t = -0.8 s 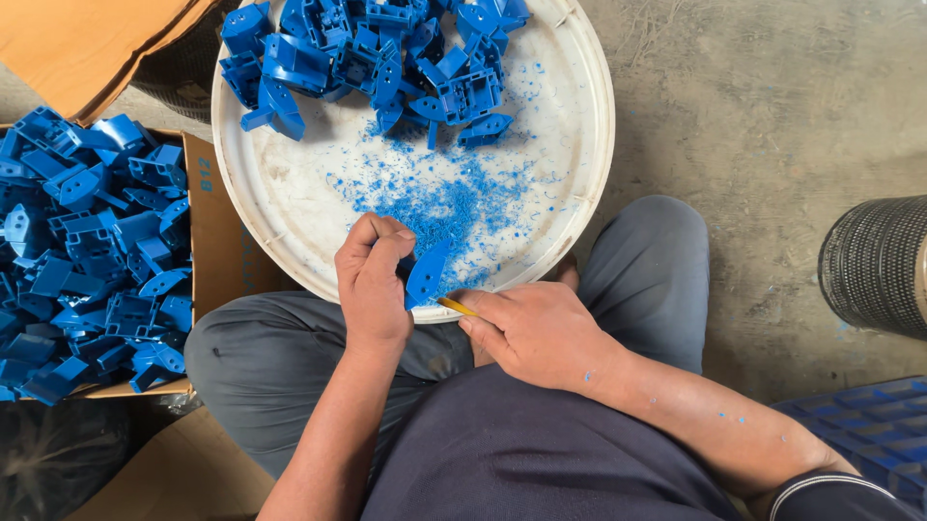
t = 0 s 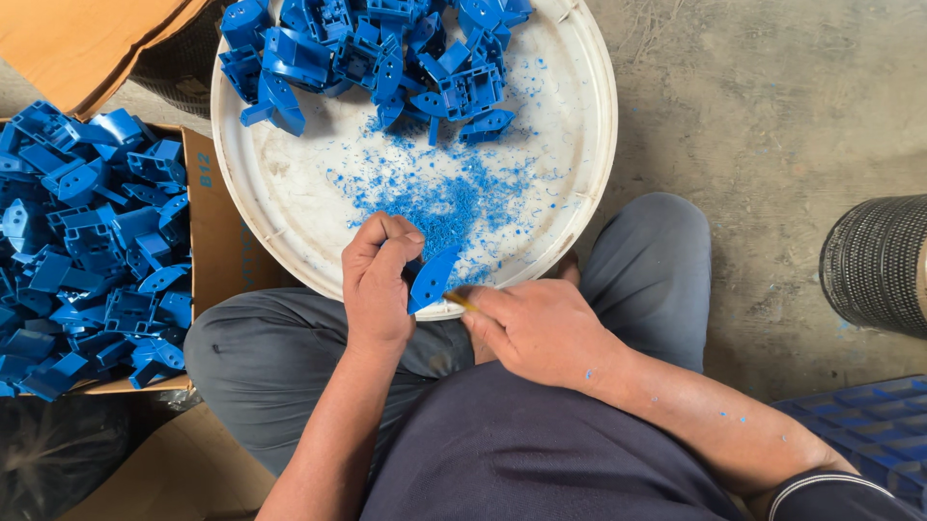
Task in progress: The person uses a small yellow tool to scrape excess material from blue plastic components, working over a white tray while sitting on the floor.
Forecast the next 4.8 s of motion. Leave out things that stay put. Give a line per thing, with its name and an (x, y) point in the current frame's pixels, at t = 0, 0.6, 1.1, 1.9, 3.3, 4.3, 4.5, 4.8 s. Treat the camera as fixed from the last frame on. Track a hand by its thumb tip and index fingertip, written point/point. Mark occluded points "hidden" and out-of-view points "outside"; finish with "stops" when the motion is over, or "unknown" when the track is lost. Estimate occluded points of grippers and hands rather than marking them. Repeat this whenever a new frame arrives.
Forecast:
blue plastic housing: (430, 278) (435, 280) (433, 277) (434, 282) hidden (424, 309) stops
left hand: (411, 243)/(398, 263) (416, 244)/(408, 260) (413, 243)/(405, 256) (414, 240)/(410, 257) (508, 272)/(501, 239) (448, 351)/(446, 296) (457, 352)/(449, 297) (466, 338)/(445, 290)
right hand: (470, 315)/(471, 301) (472, 325)/(462, 301) (475, 327)/(465, 304) (467, 318)/(471, 307) (495, 310)/(489, 296) (464, 328)/(466, 310) (464, 328)/(467, 308) (472, 328)/(464, 305)

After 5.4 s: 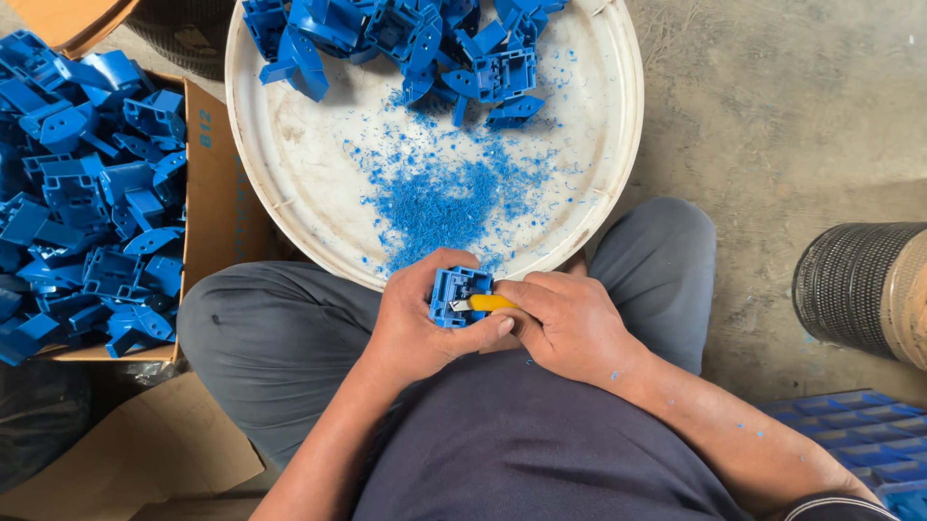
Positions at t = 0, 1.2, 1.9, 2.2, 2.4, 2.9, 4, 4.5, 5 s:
left hand: (507, 323)/(480, 275) (500, 325)/(471, 271) (501, 328)/(471, 267) (502, 328)/(474, 267) (501, 327)/(475, 272) (496, 319)/(468, 272) (481, 314)/(472, 275) stops
right hand: (506, 319)/(499, 288) (506, 307)/(497, 291) (502, 309)/(496, 290) (502, 310)/(495, 291) (502, 310)/(496, 293) (500, 309)/(494, 287) (508, 303)/(505, 302) stops

